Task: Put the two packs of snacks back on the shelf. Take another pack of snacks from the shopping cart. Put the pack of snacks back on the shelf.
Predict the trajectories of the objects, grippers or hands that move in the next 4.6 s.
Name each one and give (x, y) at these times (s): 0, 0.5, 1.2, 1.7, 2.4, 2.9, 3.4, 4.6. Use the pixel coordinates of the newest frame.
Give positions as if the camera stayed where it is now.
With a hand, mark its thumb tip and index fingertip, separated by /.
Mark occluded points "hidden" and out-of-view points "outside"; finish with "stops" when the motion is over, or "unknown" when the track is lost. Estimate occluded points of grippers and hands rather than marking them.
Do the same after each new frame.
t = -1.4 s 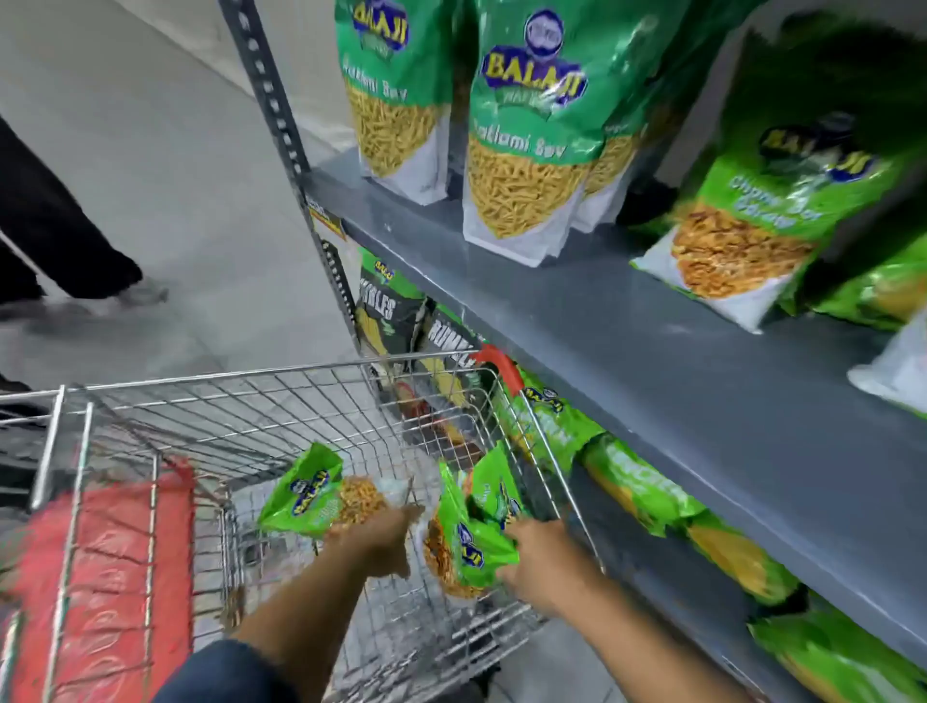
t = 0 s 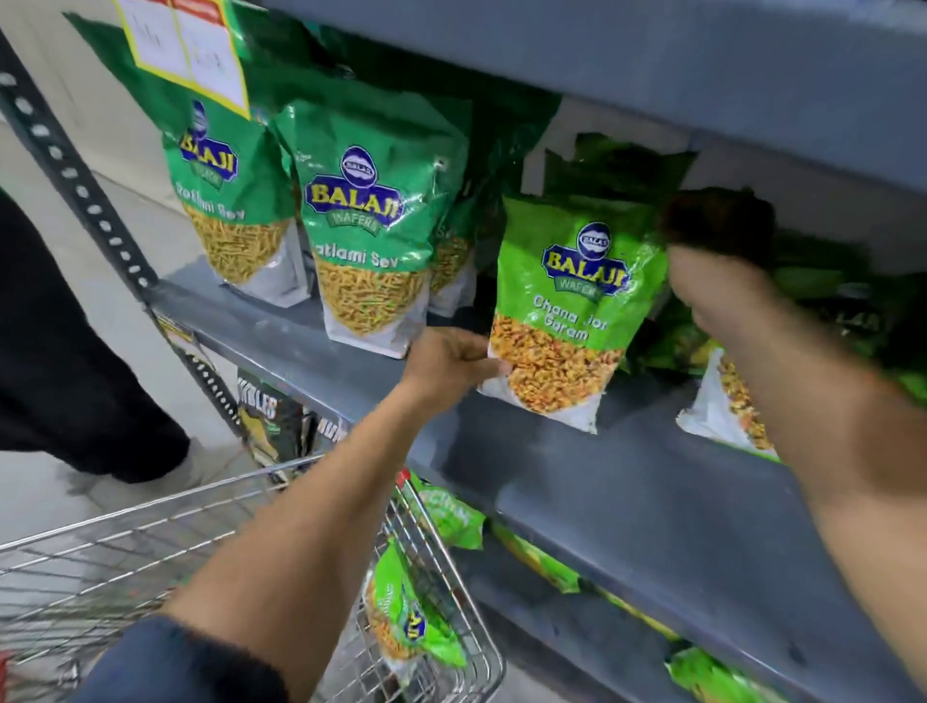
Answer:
green Chana Jor Garam snack pack: (404, 616) (404, 616) (404, 616) (387, 605) (486, 521) (808, 421) (797, 397) hidden
left hand: (504, 368)/(500, 365) (509, 373)/(497, 369) (337, 590)/(342, 546) (370, 626)/(379, 579) (403, 590)/(388, 536) (723, 481)/(668, 476) (709, 458)/(672, 448) outside
right hand: (662, 221)/(655, 234) (661, 230)/(662, 221) (432, 613)/(428, 606) (439, 616)/(428, 615) (577, 416)/(570, 396) (926, 338)/(917, 328) (921, 321)/(907, 309) (265, 618)/(267, 580)

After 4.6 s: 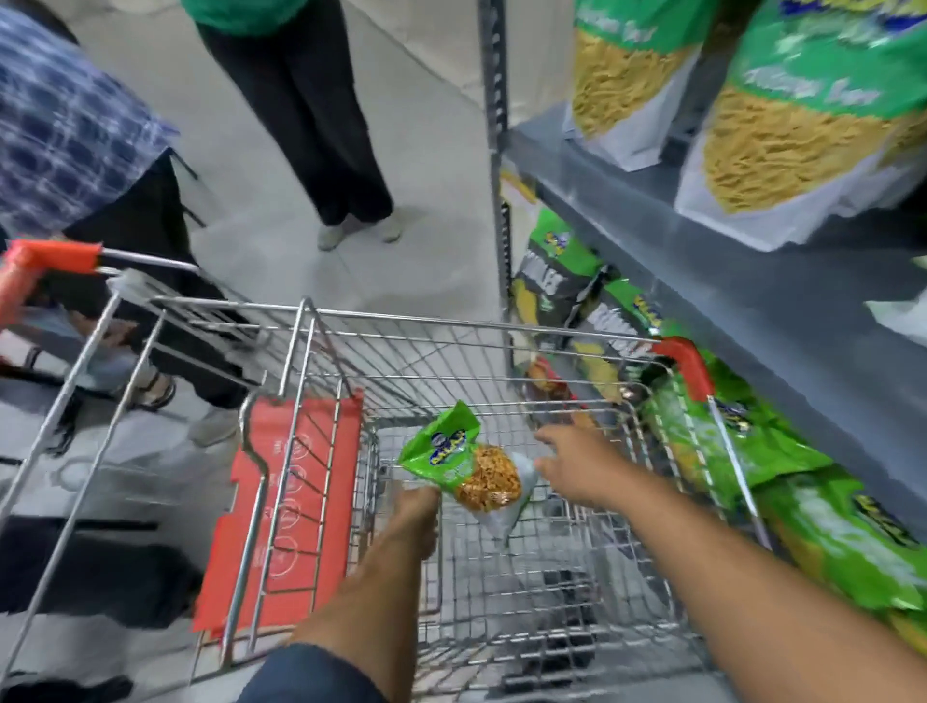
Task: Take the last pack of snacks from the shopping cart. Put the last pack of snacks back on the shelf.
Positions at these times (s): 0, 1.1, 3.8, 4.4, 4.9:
green Chana Jor Garam snack pack: (466, 464) (468, 442) hidden hidden hidden
left hand: (443, 493)/(437, 496) (463, 474)/(462, 463) outside outside outside
right hand: (534, 459)/(535, 430) (516, 442)/(518, 427) unknown

